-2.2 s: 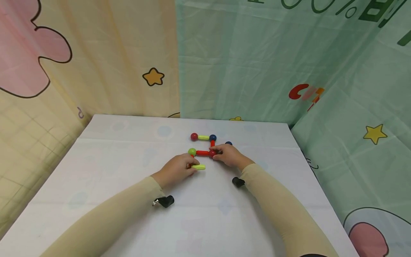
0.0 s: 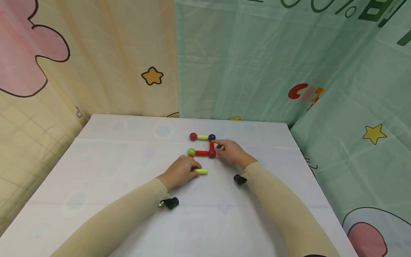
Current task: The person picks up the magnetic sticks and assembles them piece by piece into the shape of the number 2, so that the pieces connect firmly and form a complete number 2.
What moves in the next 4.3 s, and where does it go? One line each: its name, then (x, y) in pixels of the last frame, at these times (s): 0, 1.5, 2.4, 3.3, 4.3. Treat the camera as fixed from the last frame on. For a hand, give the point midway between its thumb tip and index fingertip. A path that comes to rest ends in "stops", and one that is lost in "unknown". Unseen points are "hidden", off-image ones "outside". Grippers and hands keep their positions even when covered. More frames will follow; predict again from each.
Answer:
dark blue magnetic ball: hidden (229, 148) (226, 158) (217, 165) (216, 166)
right hand: (213, 148) (225, 148) (222, 159) (213, 165) (211, 166)

